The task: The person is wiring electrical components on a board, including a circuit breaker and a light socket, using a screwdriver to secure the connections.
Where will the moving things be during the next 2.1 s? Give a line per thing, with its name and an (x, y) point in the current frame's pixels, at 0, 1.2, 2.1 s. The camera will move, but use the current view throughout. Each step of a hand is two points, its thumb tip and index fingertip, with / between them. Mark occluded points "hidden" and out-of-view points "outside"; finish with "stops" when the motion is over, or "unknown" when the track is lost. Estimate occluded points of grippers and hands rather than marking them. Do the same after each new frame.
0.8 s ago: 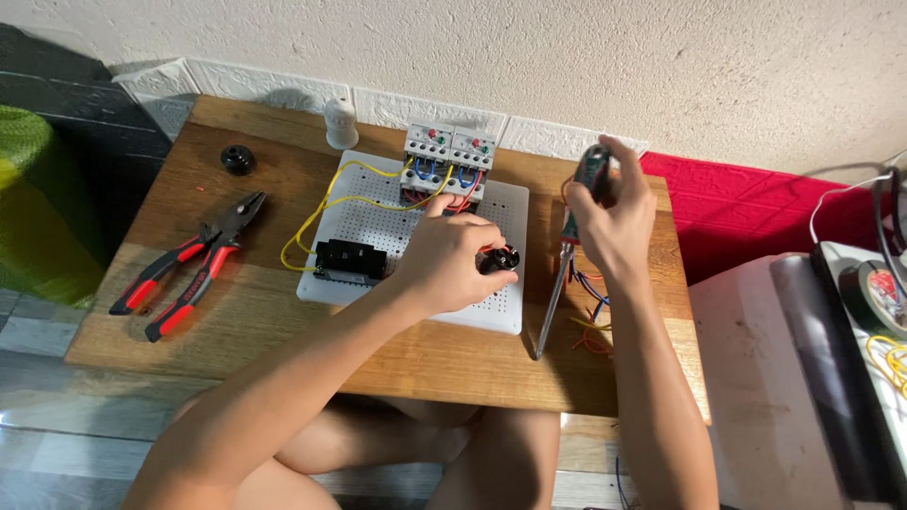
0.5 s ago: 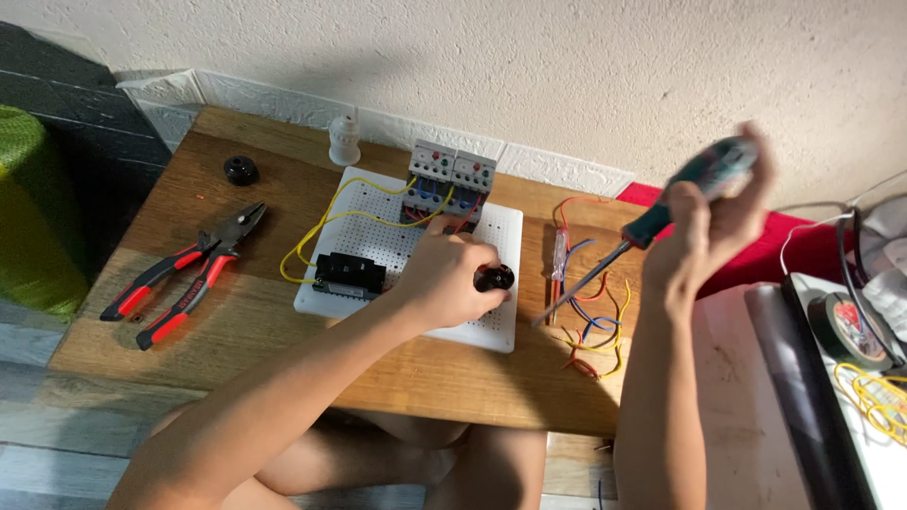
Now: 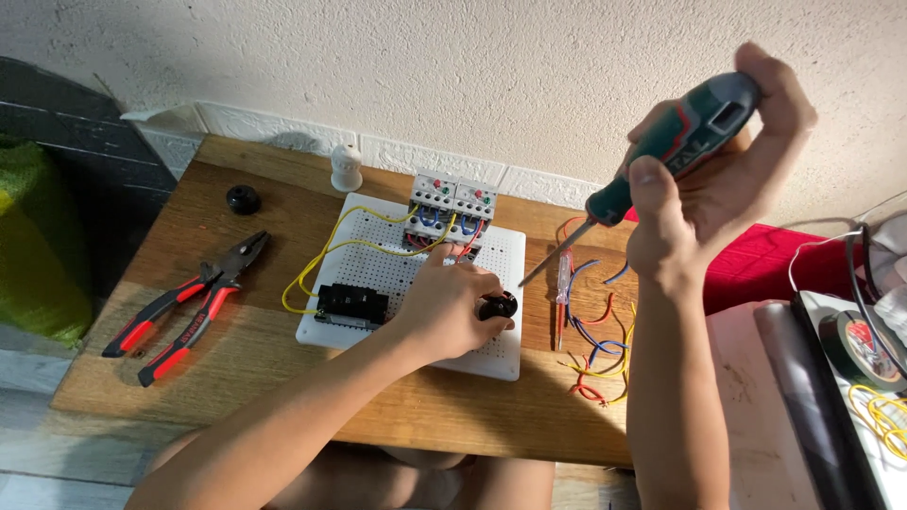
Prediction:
green-handled screwdriver: (631, 187) (601, 189) (600, 186)
right hand: (649, 156)/(744, 58) (602, 162)/(675, 75) (596, 162)/(670, 69)

